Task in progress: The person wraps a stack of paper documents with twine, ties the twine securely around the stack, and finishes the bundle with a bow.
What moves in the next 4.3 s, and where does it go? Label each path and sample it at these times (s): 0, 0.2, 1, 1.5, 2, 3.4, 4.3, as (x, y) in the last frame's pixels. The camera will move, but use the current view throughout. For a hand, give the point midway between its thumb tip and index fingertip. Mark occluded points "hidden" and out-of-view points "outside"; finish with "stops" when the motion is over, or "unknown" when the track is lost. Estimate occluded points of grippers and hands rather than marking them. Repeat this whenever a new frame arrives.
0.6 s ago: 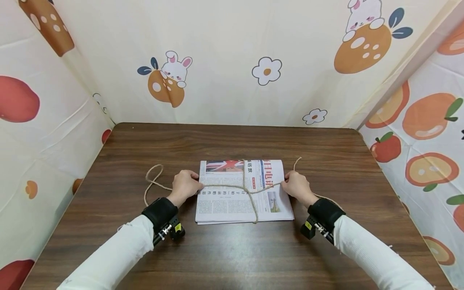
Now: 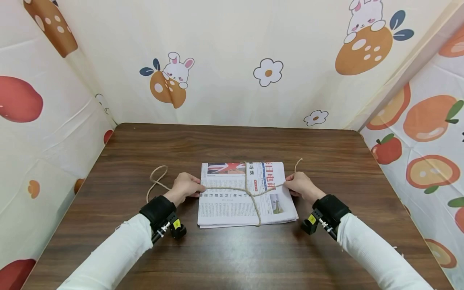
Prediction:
folded newspaper stack: (246, 194) (246, 192) (243, 185) (248, 161) (251, 170) (248, 196) (248, 196)
tan twine: (250, 194) (250, 193) (248, 188) (250, 166) (253, 168) (252, 194) (252, 194)
left hand: (202, 188) (202, 186) (200, 176) (199, 158) (202, 169) (202, 207) (174, 188)
right hand: (286, 185) (286, 186) (288, 180) (296, 160) (300, 169) (301, 201) (314, 216)

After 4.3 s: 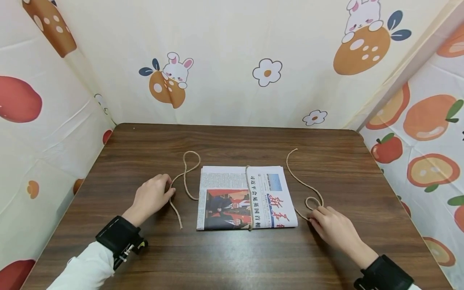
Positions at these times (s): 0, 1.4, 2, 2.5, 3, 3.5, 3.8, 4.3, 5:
left hand: (171, 189) (183, 166) (219, 168) (231, 168) (229, 169) (223, 173) (212, 179) (201, 185) (199, 189)
right hand: (313, 220) (288, 185) (242, 178) (237, 177) (243, 172) (254, 168) (268, 164) (290, 166) (302, 178)

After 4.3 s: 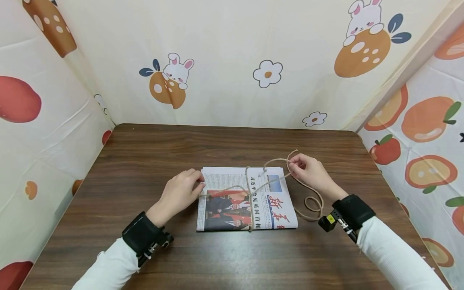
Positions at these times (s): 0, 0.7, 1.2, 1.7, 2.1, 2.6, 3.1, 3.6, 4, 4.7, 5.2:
left hand: (201, 186) (199, 190) (200, 192) (199, 193) (200, 194) (199, 194) (198, 195) (199, 195) (197, 196) (200, 192) (213, 179)
right hand: (291, 167) (302, 179) (311, 183) (316, 189) (320, 189) (317, 186) (322, 178) (324, 184) (330, 177) (325, 161) (302, 159)

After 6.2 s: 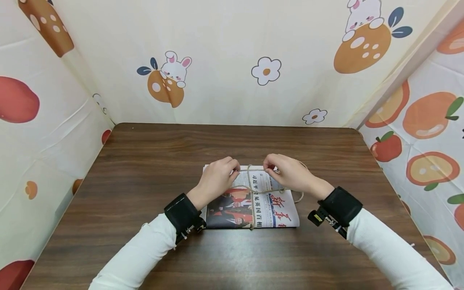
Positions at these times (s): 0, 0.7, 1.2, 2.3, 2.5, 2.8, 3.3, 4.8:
left hand: (238, 172) (232, 170) (229, 174) (231, 183) (231, 183) (234, 185) (241, 190) (237, 187)
right hand: (267, 171) (264, 168) (256, 191) (255, 208) (254, 207) (253, 206) (252, 206) (261, 201)

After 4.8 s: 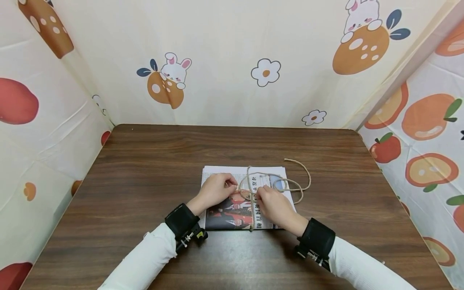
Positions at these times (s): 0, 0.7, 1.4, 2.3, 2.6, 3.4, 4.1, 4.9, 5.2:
left hand: (236, 188) (255, 201) (255, 201) (257, 195) (254, 192) (230, 188) (217, 199) (238, 213) (246, 216)
right hand: (260, 202) (266, 200) (274, 194) (304, 189) (307, 189) (311, 184) (306, 187) (294, 188) (293, 191)

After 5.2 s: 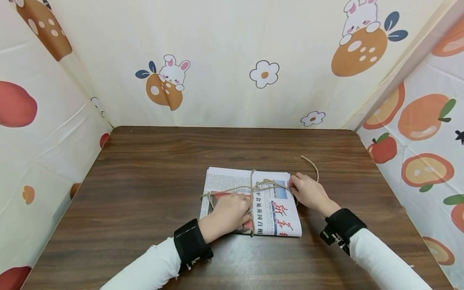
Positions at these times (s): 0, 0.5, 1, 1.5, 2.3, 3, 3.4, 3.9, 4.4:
left hand: (247, 215) (240, 214) (234, 207) (227, 209) (250, 216) (248, 209) (237, 205) (226, 212) (219, 217)
right hand: (293, 189) (291, 184) (293, 181) (297, 180) (286, 184) (290, 195) (293, 195) (294, 193) (295, 191)

